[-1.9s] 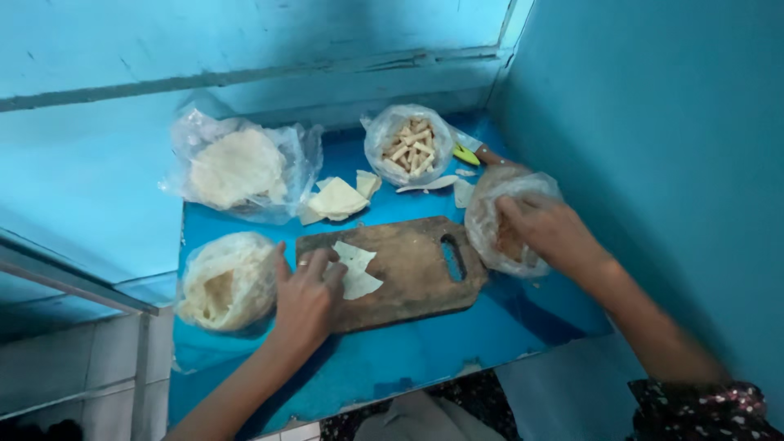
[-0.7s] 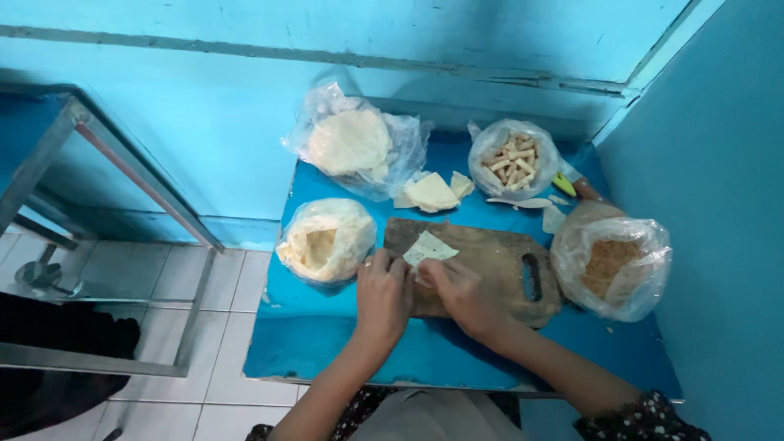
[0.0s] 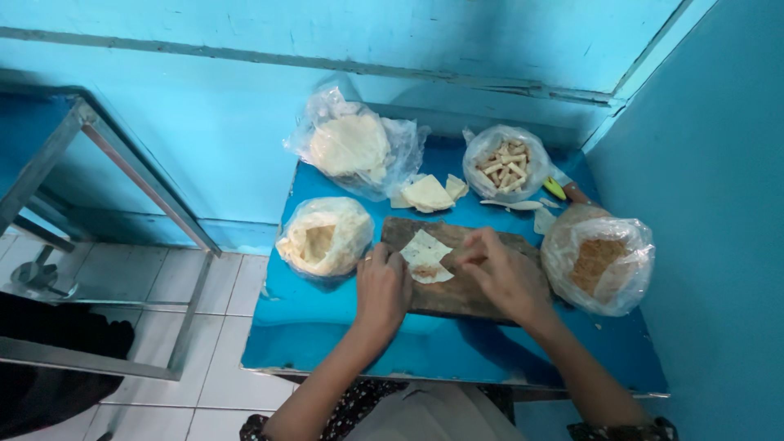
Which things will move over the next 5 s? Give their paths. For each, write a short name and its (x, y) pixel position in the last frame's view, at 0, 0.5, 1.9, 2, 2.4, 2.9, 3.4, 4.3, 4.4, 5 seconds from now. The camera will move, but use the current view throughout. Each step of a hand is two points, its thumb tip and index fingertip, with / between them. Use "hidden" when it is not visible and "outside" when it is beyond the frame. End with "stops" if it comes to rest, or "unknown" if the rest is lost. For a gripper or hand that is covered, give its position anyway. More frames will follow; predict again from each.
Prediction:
small pastry wrapper piece: (429, 273) (431, 276) (437, 270) (437, 271) (441, 278) (452, 278) (451, 291) (435, 278) (436, 280) (444, 282)
left hand: (406, 270)/(403, 266) (413, 270)/(409, 267) (424, 270)/(427, 262) (425, 269)/(426, 265) (418, 291)/(419, 281) (433, 290)/(437, 274) (438, 289)/(435, 282) (428, 280)/(427, 274) (431, 281)/(429, 275) (431, 271)/(424, 263)
right hand: (464, 265)/(471, 244) (452, 275)/(451, 253) (449, 274)/(451, 246) (448, 273)/(451, 246) (450, 283)/(451, 270) (455, 286)/(455, 262) (456, 291)/(457, 272) (446, 280)/(449, 268) (446, 291)/(451, 273) (445, 267)/(447, 259)

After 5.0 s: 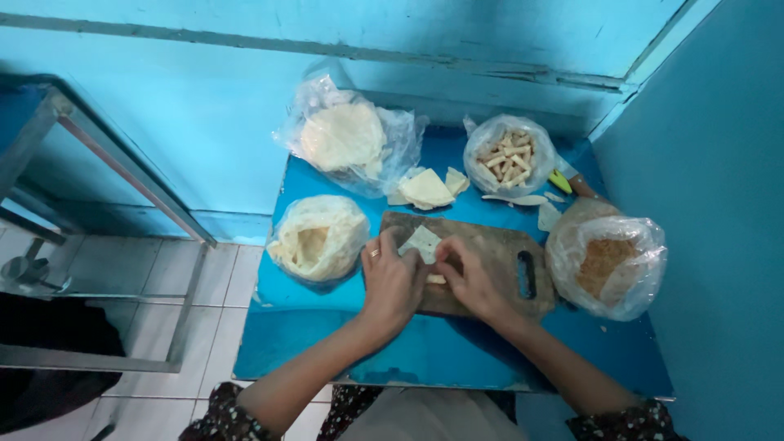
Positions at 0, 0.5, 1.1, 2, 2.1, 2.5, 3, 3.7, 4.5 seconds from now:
small pastry wrapper piece: (435, 279) (425, 275) (427, 276) (504, 141) (504, 143) (510, 154) hidden hidden hidden
small pastry wrapper piece: (423, 244) (423, 244) (423, 244) (424, 263) (423, 263) (422, 258) (420, 264) (427, 282) (423, 285)
left hand: (423, 269)/(415, 262) (400, 251)/(404, 233) (406, 263)/(405, 252) (408, 279)/(408, 269) (409, 280)/(408, 270) (411, 277)/(410, 269) (411, 281)/(406, 270) (395, 286)/(401, 269) (398, 287)/(395, 282)
right hand: (436, 265)/(437, 257) (428, 279)/(428, 267) (435, 277)/(434, 265) (503, 136)/(515, 113) (503, 137)/(510, 115) (515, 150)/(511, 131) (442, 227)/(435, 185) (576, 273)/(571, 234) (465, 272)/(470, 237)

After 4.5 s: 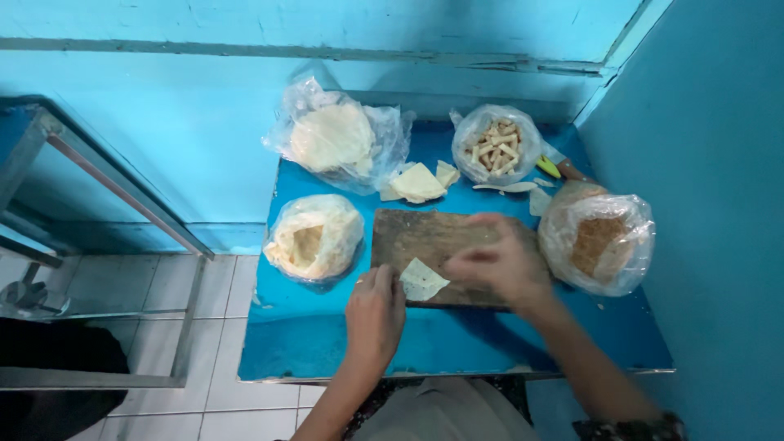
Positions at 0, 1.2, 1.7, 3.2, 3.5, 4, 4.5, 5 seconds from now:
small pastry wrapper piece: (421, 281) (420, 277) (419, 280) (415, 273) (416, 274) (414, 270) (412, 266) (408, 261)
left hand: (397, 283)/(394, 278) (401, 285)/(405, 274) (405, 288)/(409, 276) (409, 284)/(407, 272) (404, 290)/(407, 279) (406, 282)/(408, 272) (405, 276)/(408, 262) (384, 267)/(397, 234)
right hand: (463, 265)/(466, 230) (446, 285)/(445, 245) (438, 287)/(440, 243) (425, 283)/(425, 259) (425, 288)/(428, 266) (425, 278)/(426, 251) (421, 269)/(422, 244) (414, 256)/(410, 236)

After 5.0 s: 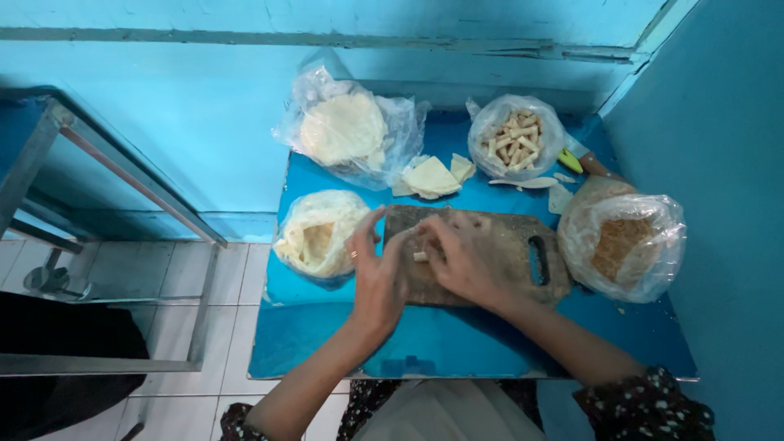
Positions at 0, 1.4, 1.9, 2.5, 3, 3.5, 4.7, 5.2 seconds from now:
small pastry wrapper piece: (420, 256) (458, 296) (477, 304) (478, 312) (476, 320) (475, 315) (469, 297) (467, 300)
left hand: (395, 262)/(409, 230) (451, 304)/(453, 286) (468, 316)/(469, 301) (471, 322)/(472, 310) (467, 324)/(466, 313) (470, 323)/(467, 316) (445, 297)/(456, 277) (450, 305)/(460, 294)
right hand: (426, 251)/(422, 231) (499, 281)/(512, 213) (490, 302)/(497, 236) (492, 313)/(501, 255) (495, 318)/(492, 264) (483, 317)/(497, 280) (483, 301)/(496, 258) (480, 298)/(483, 256)

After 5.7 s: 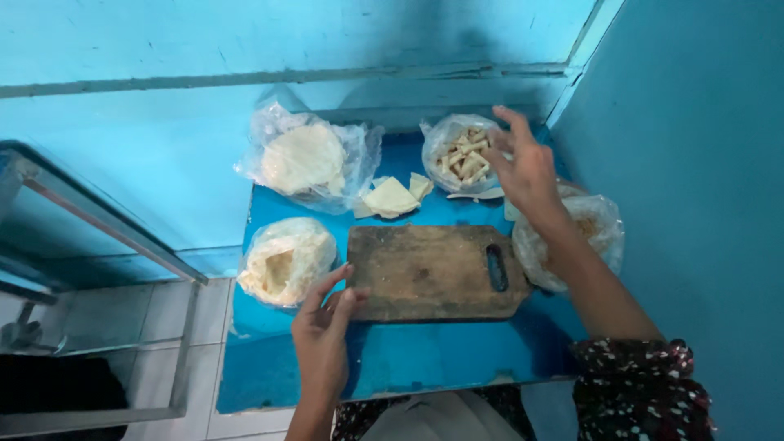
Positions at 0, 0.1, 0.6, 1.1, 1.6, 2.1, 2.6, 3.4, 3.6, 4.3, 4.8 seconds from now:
wooden cutting board: (435, 273) (435, 273) (435, 273) (435, 273) (435, 273) (435, 273) (435, 273) (435, 273) (435, 273) (425, 271) (411, 240)
stack of triangular pastry wrappers: (390, 197) (390, 197) (390, 197) (402, 174) (413, 223) (356, 263) (327, 351) (551, 321) (523, 377) (576, 340) (498, 321)
left hand: (350, 295)/(344, 270) (341, 300)/(333, 275) (369, 310)/(359, 295) (359, 308)/(356, 296) (389, 283)/(379, 251) (290, 308)/(284, 289) (239, 340)/(234, 325) (342, 321)/(342, 304) (385, 308)/(384, 281) (511, 305)/(508, 271) (494, 238)/(472, 227)
right hand: (490, 150)/(506, 108) (506, 148)/(524, 105) (425, 215)/(417, 200) (402, 172)/(398, 161) (437, 211)/(418, 203) (371, 261)/(362, 249) (359, 340)/(344, 336) (574, 333)/(552, 320) (540, 360)/(530, 337) (598, 346)/(594, 325) (510, 335)/(507, 316)

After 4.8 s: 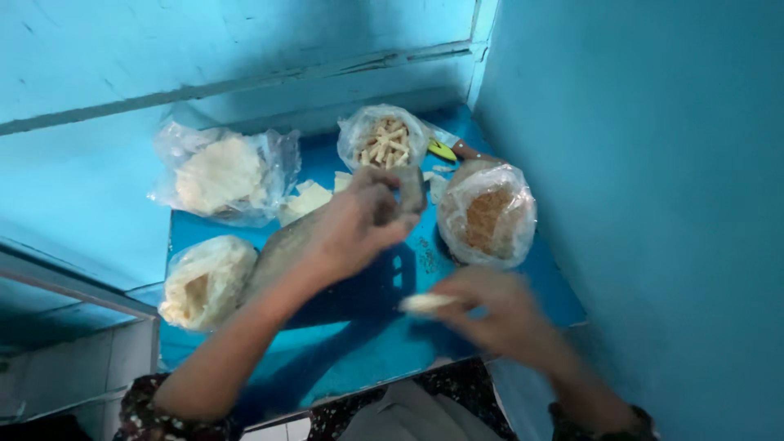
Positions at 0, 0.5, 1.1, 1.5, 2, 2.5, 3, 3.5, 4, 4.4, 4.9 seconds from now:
wooden cutting board: (328, 240) (296, 204) (279, 192) (292, 192) (297, 195) (302, 197) (344, 257) (345, 268) (355, 263) (376, 262) (369, 263)
stack of triangular pastry wrappers: (426, 304) (348, 278) (340, 235) (406, 221) (362, 252) (359, 314) (569, 327) (476, 329) (478, 280) (490, 260) (341, 227)
left hand: (410, 224)/(390, 216) (356, 173)/(344, 175) (340, 161)/(330, 167) (349, 171)/(335, 173) (353, 172)/(338, 174) (361, 180)/(344, 178) (436, 275)/(415, 253) (436, 291)/(417, 267) (445, 293)/(431, 262) (466, 287)/(441, 248) (328, 235)/(342, 229)
right hand: (443, 315)/(438, 297) (353, 290)/(351, 277) (342, 233)/(330, 229) (408, 218)/(403, 219) (368, 248)/(358, 248) (369, 314)/(364, 312) (574, 315)/(558, 315) (485, 314)/(480, 303) (485, 282)/(491, 269) (496, 249)/(494, 221) (347, 235)/(348, 183)

